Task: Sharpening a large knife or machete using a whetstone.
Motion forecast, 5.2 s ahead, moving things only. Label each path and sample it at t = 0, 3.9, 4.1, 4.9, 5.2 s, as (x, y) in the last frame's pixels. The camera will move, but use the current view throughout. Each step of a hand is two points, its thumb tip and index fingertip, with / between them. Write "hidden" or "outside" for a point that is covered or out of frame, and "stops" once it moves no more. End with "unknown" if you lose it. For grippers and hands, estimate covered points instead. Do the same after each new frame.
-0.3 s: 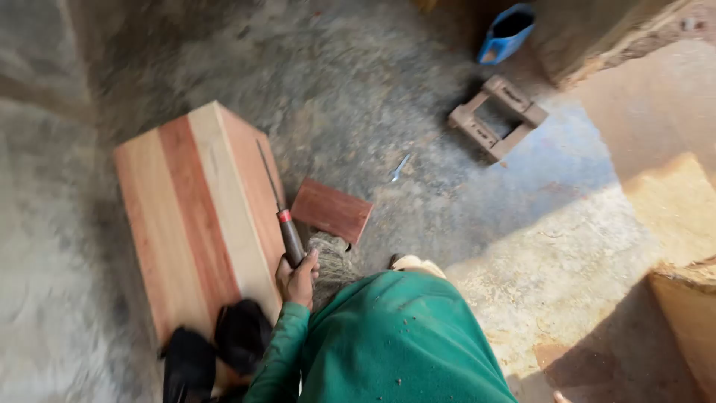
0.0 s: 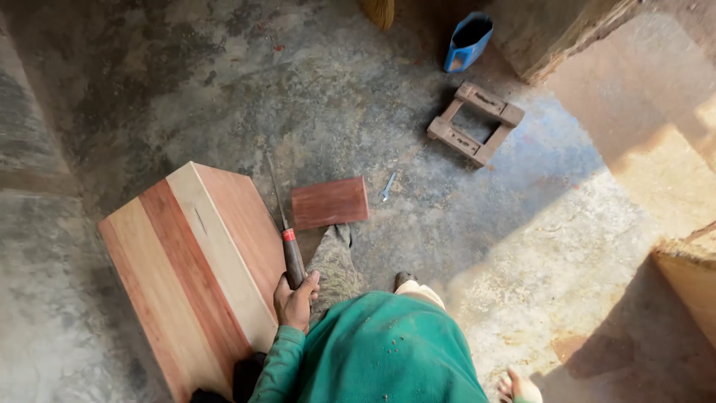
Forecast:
square-tipped knife with wooden handle and red collar: (288, 233) outside outside (467, 16) (482, 53)
left hand: (313, 274)/(309, 279) (447, 15)/(439, 19) (444, 25)/(438, 27) (443, 22)/(436, 31) (452, 43)/(456, 42)

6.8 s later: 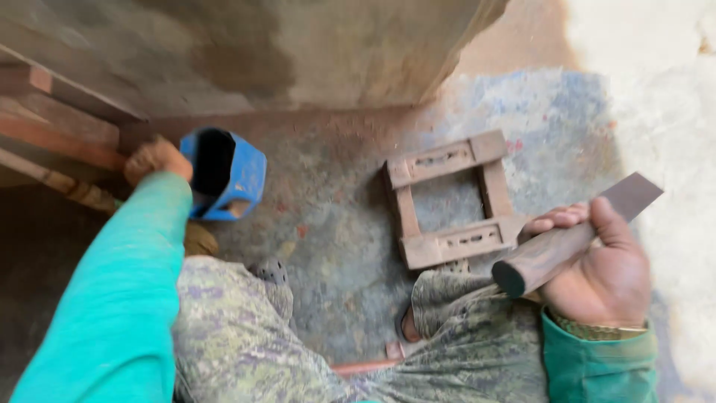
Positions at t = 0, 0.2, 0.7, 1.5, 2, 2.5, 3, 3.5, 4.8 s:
square-tipped knife with wooden handle and red collar: (582, 234) (587, 233) (607, 228) (610, 235) (465, 197) (365, 188) (388, 188) (349, 198) (425, 138)
square wooden whetstone holder frame: (450, 199) (450, 199) (454, 197) (356, 155) stops
rectangular brown whetstone: hidden hidden hidden hidden hidden hidden (191, 143) (138, 178) (310, 165)
left hand: (176, 157)/(162, 146) (291, 136)/(276, 124) (400, 190)/(389, 157) (336, 197)/(303, 204) (245, 177)/(236, 185) (225, 159)/(225, 156) (209, 158)/(193, 155) (83, 165)/(112, 137) (321, 208)/(305, 196)
right hand: (599, 203)/(592, 210) (611, 197)/(603, 205) (623, 193)/(617, 200) (615, 200)/(621, 201) (463, 156)/(460, 164) (368, 171)/(355, 185) (389, 174)/(372, 179) (349, 175)/(334, 186) (432, 122)/(418, 123)

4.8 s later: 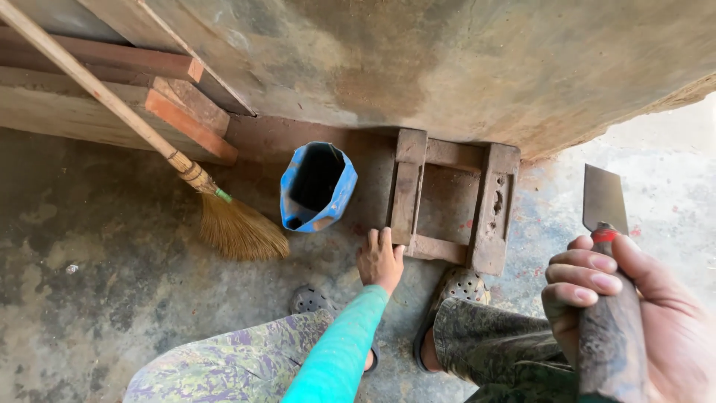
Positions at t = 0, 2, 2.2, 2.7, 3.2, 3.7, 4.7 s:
square-tipped knife with wooden handle and red collar: (605, 252) (345, 310) (365, 309) (369, 307) (378, 308) (378, 293) (380, 284)
left hand: (400, 246)/(388, 231) (322, 363)/(319, 320) (353, 367)/(350, 329) (351, 347)/(360, 325) (354, 351)/(368, 330) (355, 348)/(360, 322) (359, 340)/(364, 313)

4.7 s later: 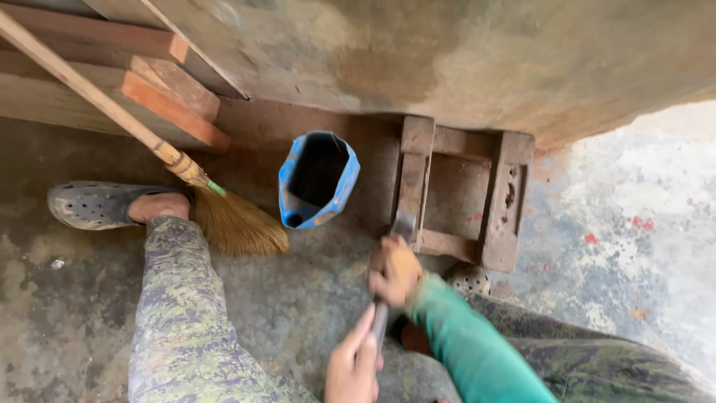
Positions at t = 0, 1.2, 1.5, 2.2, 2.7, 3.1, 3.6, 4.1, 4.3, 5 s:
square-tipped knife with wooden handle and red collar: (389, 280) (385, 266) (384, 281) (384, 273) (394, 277) (391, 292) (392, 257) (384, 296) (386, 254) (394, 266)
left hand: (368, 339)/(373, 309) (367, 334)/(373, 305) (364, 342)/(369, 315) (367, 336)/(373, 306) (373, 335)/(379, 308) (368, 353)/(376, 324) (372, 324)/(377, 298) (365, 346)/(370, 319) (369, 314)/(375, 289) (374, 317)/(380, 291)
right hand: (368, 280)/(379, 280) (364, 272)/(375, 271) (362, 281)/(376, 284) (365, 274)/(378, 278) (372, 272)/(385, 274) (370, 289)/(383, 294) (374, 267)/(383, 265) (368, 283)/(379, 284) (368, 256)/(378, 254) (372, 260)/(380, 265)

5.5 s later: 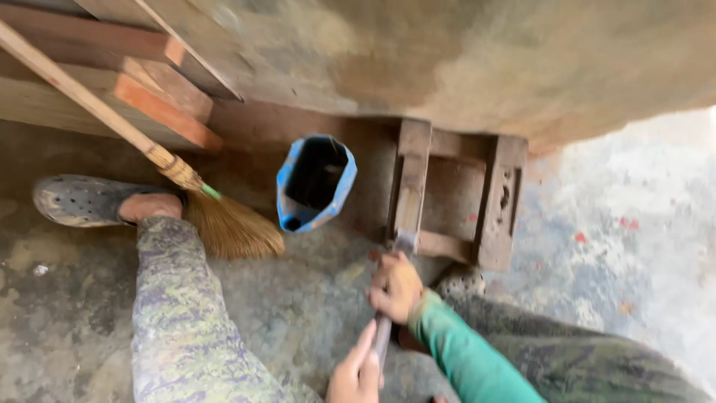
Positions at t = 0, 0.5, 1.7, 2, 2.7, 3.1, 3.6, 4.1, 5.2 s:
square-tipped knife with wooden handle and red collar: (389, 300) (396, 274) (383, 294) (387, 298) (389, 306) (390, 280) (380, 306) (378, 278) (394, 288)
left hand: (370, 358)/(376, 327) (375, 328)/(381, 302) (366, 354)/(371, 323) (369, 360)/(372, 328) (370, 359)/(376, 329) (376, 337)/(380, 309) (368, 357)/(371, 328) (366, 340)/(369, 312) (377, 341)/(382, 314)
right hand: (368, 293)/(383, 296) (371, 267)/(376, 279) (364, 290)/(374, 296) (366, 295)/(379, 296) (367, 295)/(378, 297) (373, 273)/(382, 273) (365, 293)/(378, 277) (364, 278)/(372, 271) (371, 282)/(373, 288)

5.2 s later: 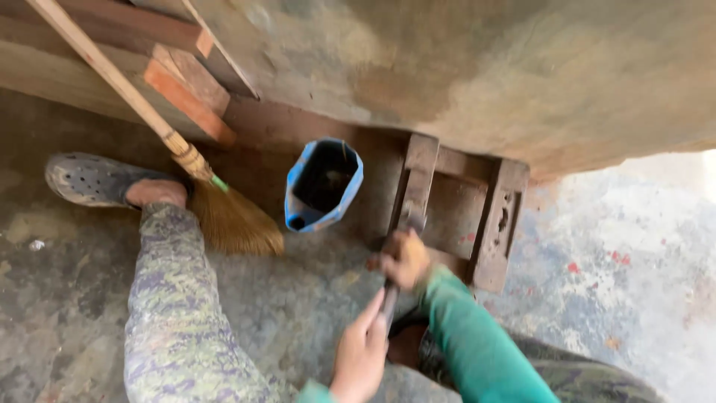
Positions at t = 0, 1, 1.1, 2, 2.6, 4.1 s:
square-tipped knife with wooden handle and red collar: (395, 275) (387, 267) (381, 297) (333, 241) (299, 192) (377, 280)
left hand: (374, 323)/(381, 299) (366, 317)/(372, 292) (363, 341)/(369, 314) (303, 329)/(300, 285) (276, 221)/(280, 204) (345, 341)/(336, 314)
right hand: (373, 267)/(374, 274) (365, 255)/(376, 269) (364, 277)/(377, 283) (332, 280)/(326, 240) (524, 268)/(534, 244) (518, 244)/(534, 250)

